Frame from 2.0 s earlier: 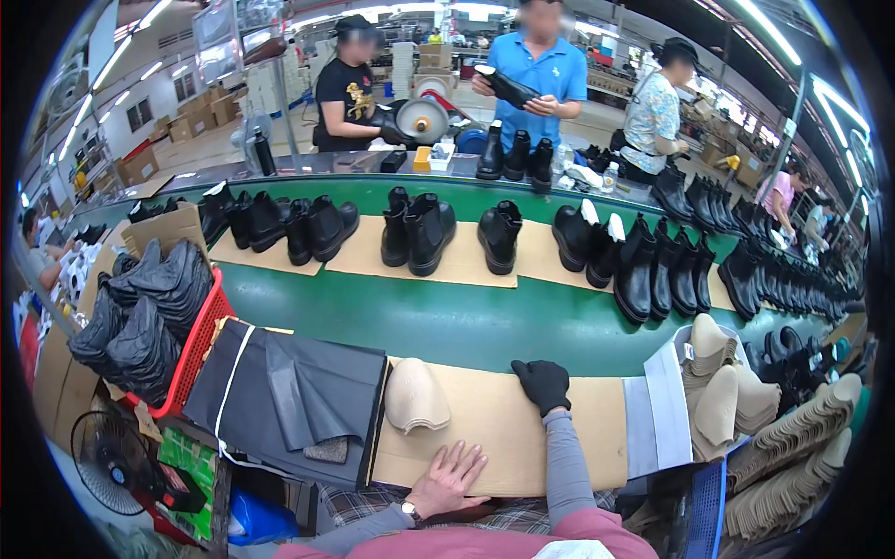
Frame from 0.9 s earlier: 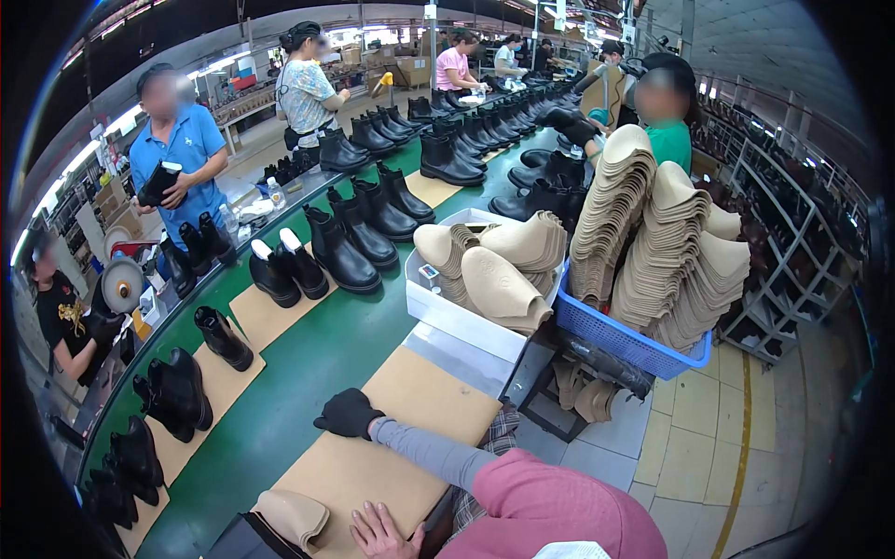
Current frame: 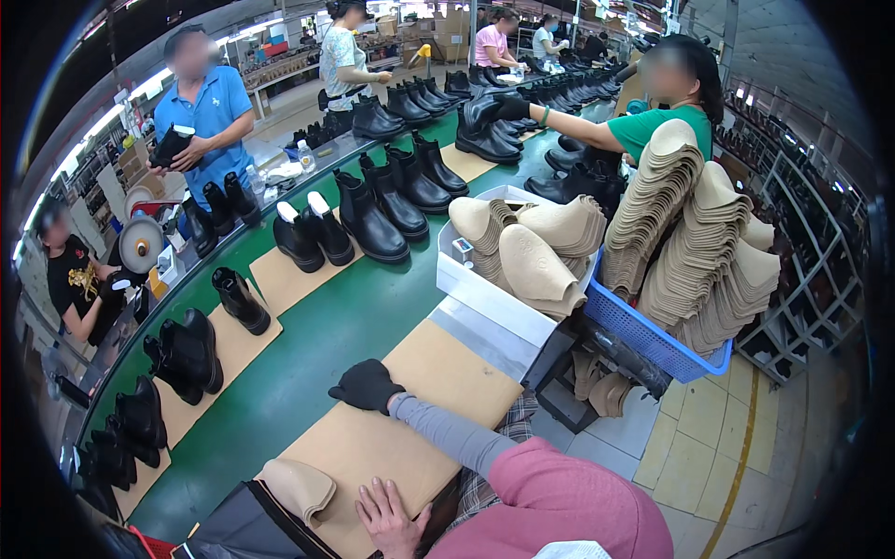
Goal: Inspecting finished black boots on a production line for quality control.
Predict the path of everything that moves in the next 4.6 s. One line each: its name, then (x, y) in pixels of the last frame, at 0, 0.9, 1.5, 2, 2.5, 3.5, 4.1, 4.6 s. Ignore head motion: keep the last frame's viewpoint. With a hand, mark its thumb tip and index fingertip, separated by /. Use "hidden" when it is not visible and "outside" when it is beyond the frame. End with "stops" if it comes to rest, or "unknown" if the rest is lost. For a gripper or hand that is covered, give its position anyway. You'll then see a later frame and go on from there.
left hand: (428, 501)/(389, 479) (430, 500)/(390, 478) (429, 502)/(389, 479) (431, 502)/(392, 479) (434, 499)/(392, 479) (439, 495)/(397, 474) (434, 492)/(391, 470) (437, 482)/(391, 462)
right hand: (334, 392)/(356, 392) (335, 392)/(354, 390) (334, 392)/(353, 391) (335, 391)/(356, 390) (338, 391)/(360, 390) (344, 381)/(366, 379) (336, 379)/(356, 372) (337, 368)/(356, 358)

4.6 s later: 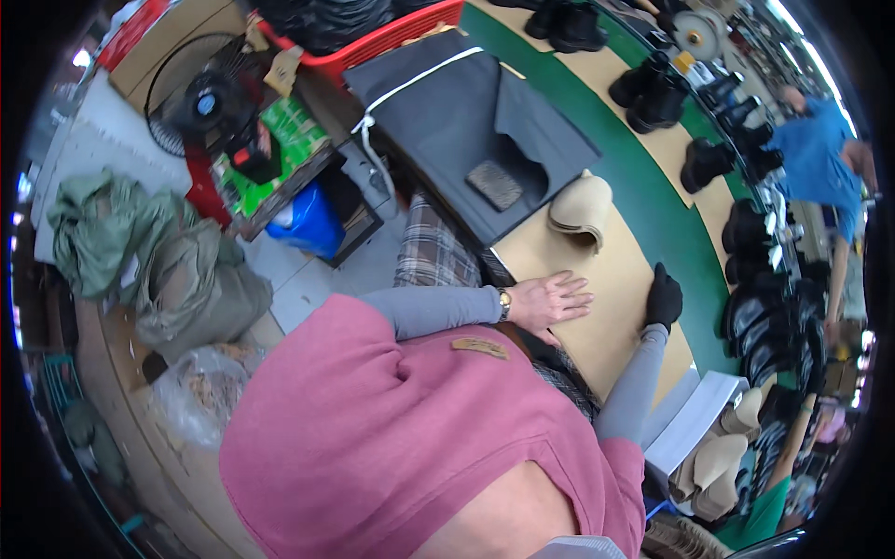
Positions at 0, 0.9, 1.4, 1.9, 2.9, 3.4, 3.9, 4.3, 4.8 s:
left hand: (555, 346)/(587, 308) (564, 350)/(594, 306) (562, 354)/(590, 310) (546, 342)/(573, 307) (539, 332)/(572, 299) (538, 331)/(570, 298) (534, 334)/(563, 297) (538, 339)/(564, 303) (538, 340)/(565, 305)
right hand: (659, 263)/(657, 280) (665, 263)/(665, 282) (660, 280)/(662, 280) (649, 265)/(645, 282) (645, 260)/(638, 273) (644, 258)/(637, 272) (643, 256)/(636, 272) (646, 263)/(638, 279) (647, 264)/(640, 281)

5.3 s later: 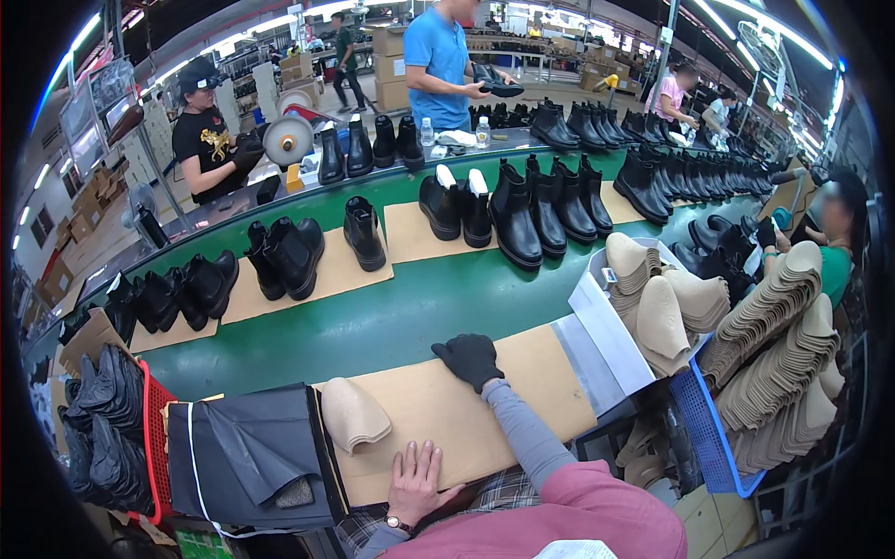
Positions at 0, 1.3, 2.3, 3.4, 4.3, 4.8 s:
left hand: (461, 485)/(435, 453) outside unknown

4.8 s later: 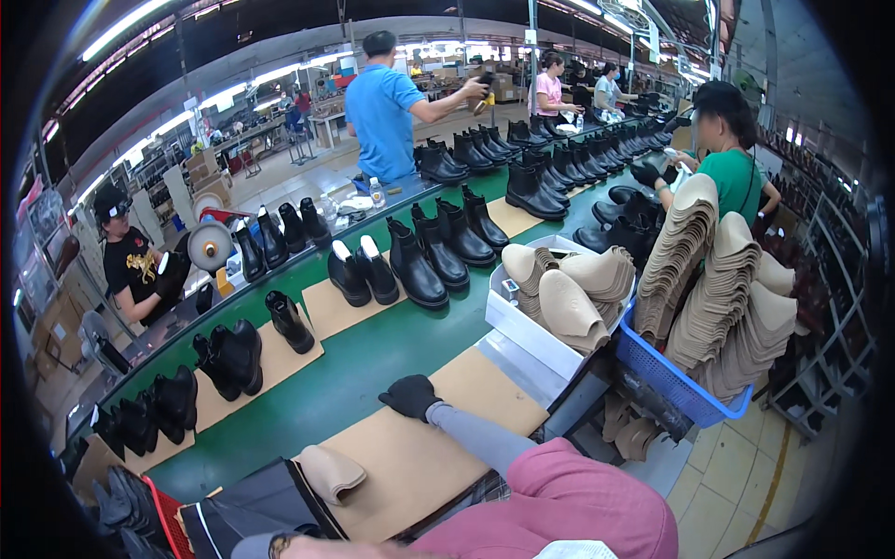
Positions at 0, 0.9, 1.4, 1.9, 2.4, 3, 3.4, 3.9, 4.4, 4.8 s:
left hand: outside outside outside outside outside (418, 557)/(423, 546) outside outside outside outside
right hand: (381, 396)/(397, 398) (388, 394)/(404, 395) (389, 393)/(406, 395) (386, 393)/(402, 395) (396, 390)/(416, 391) stops

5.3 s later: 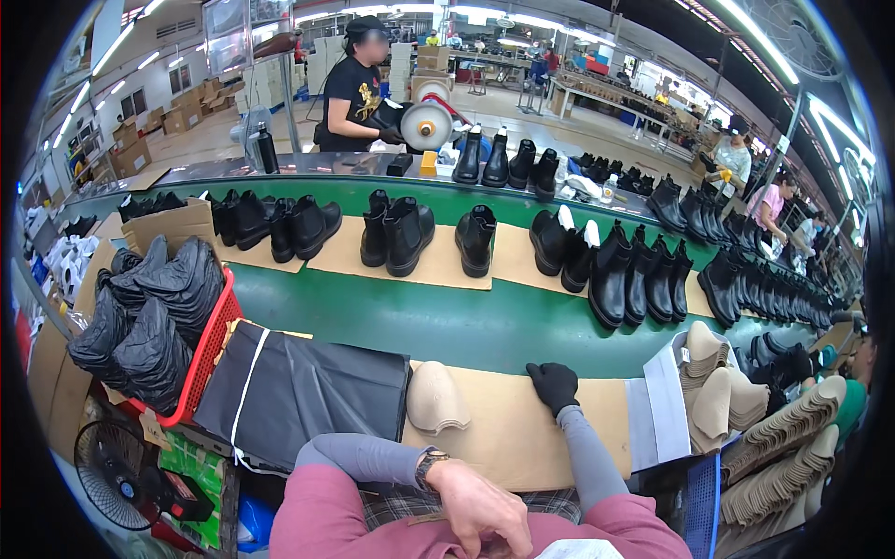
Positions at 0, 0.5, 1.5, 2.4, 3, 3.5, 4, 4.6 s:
left hand: outside/(493, 555) (469, 550)/outside (493, 557)/(496, 555) outside/(512, 557) (498, 557)/(504, 551) outside/(505, 557) outside/(500, 554) (485, 557)/(495, 554)

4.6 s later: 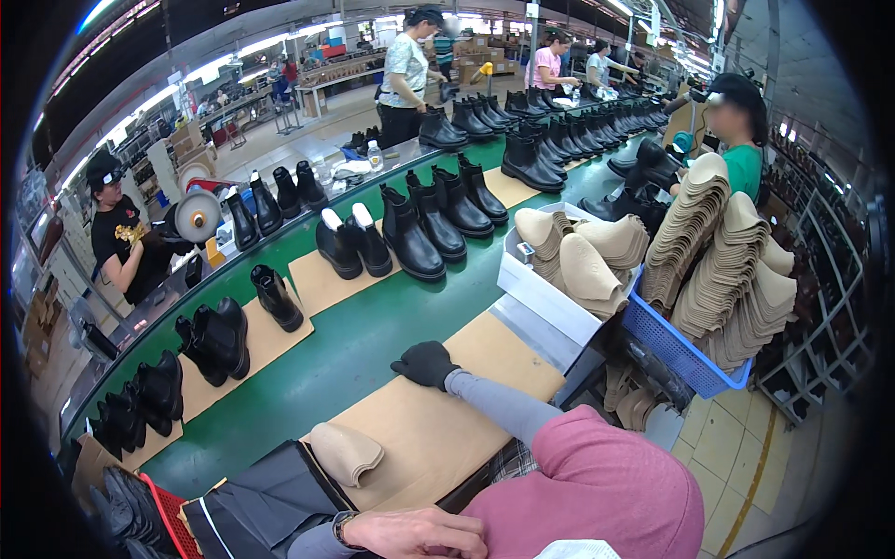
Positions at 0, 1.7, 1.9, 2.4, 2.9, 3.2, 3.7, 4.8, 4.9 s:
left hand: outside/(474, 558) outside outside outside outside outside outside outside outside

